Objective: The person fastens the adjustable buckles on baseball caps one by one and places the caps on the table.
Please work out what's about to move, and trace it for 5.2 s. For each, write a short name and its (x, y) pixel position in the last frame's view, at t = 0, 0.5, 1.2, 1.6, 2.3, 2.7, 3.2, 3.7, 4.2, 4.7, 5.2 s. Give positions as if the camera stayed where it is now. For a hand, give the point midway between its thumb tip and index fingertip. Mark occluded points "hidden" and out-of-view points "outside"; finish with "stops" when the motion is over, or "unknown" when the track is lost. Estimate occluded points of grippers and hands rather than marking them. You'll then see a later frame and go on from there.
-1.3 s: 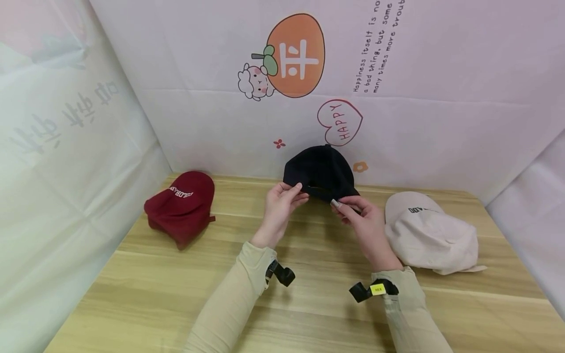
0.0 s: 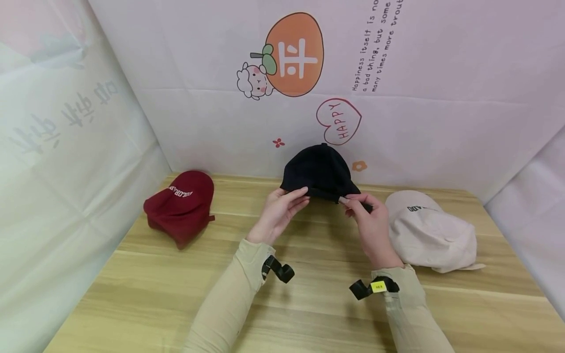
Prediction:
black baseball cap: (319, 171) (319, 171) (319, 172) (319, 172) (319, 172) (318, 173) (317, 175) (313, 179) (311, 182) stops
left hand: (307, 190) (311, 192) (313, 189) (314, 190) (314, 192) (314, 192) (305, 180) (293, 176) (290, 178) (297, 179) (292, 172)
right hand: (353, 201) (355, 203) (329, 207) (329, 204) (340, 199) (341, 198) (340, 200) (336, 204) (337, 207) (351, 190) (361, 200)

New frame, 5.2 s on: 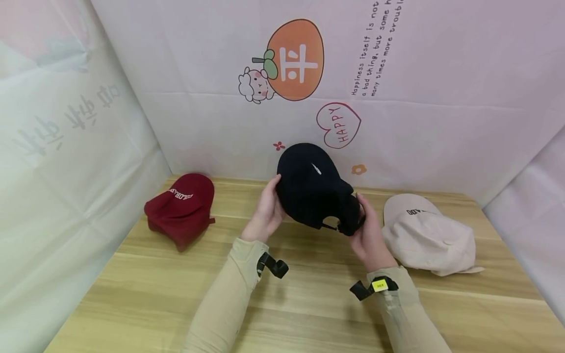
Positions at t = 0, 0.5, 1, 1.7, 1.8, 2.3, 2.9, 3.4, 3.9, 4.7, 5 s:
black baseball cap: (315, 186) (315, 189) (320, 190) (332, 191) (335, 191) (342, 201) (339, 214) (341, 216) (340, 219) (332, 217) (332, 217)
left hand: (293, 175) (291, 177) (286, 178) (301, 189) (303, 191) (308, 197) (311, 208) (317, 212) (320, 215) (305, 194) (281, 177)
right hand: (361, 203) (356, 191) (358, 188) (373, 189) (374, 190) (381, 199) (374, 214) (371, 219) (376, 220) (379, 207) (375, 191)

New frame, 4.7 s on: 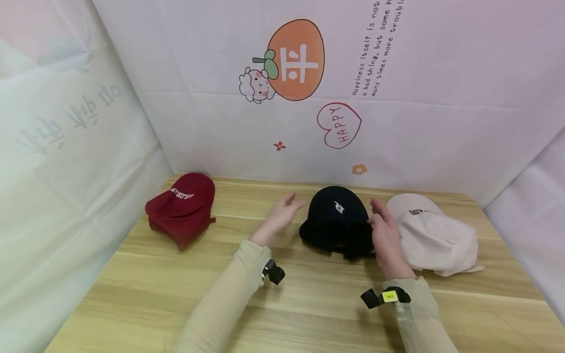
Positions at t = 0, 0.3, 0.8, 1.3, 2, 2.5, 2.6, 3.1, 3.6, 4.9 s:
dark red baseball cap: (183, 209) (183, 209) (183, 209) (183, 209) (183, 209) (183, 209) (187, 206) (199, 212) (209, 213) (225, 206)
left hand: (305, 194) (282, 177) (241, 153) (195, 140) (171, 174) (169, 192) (169, 194) (182, 204) (190, 207) (206, 195)
right hand: (379, 207) (376, 192) (348, 169) (320, 153) (273, 178) (260, 201) (259, 203) (257, 209) (251, 213) (262, 204)

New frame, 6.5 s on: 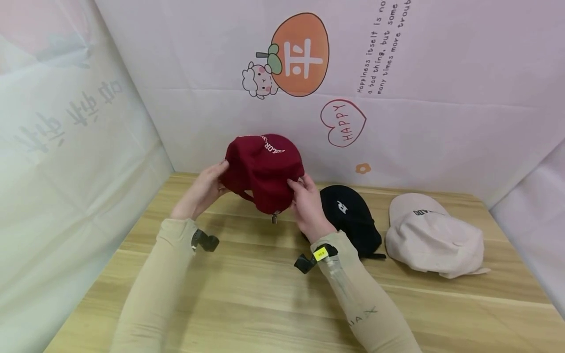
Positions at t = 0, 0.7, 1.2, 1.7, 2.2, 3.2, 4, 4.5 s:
dark red baseball cap: (264, 173) (277, 175) (281, 178) (283, 184) (286, 182) (286, 177) (288, 170) (290, 169)
left hand: (241, 163) (248, 173) (249, 178) (251, 181) (257, 184) (260, 182) (268, 183) (268, 181)
right hand: (295, 173) (312, 173) (317, 178) (317, 187) (316, 192) (311, 195) stops

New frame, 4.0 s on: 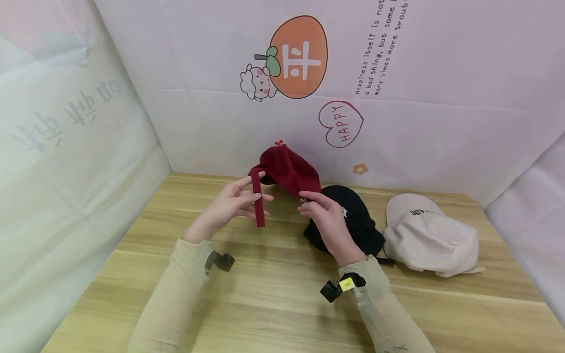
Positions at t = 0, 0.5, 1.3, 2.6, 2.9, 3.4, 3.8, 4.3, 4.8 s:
left hand: (268, 185) (269, 183) (273, 185) (282, 189) (284, 190) (286, 193) (286, 195) (290, 194) (289, 188)

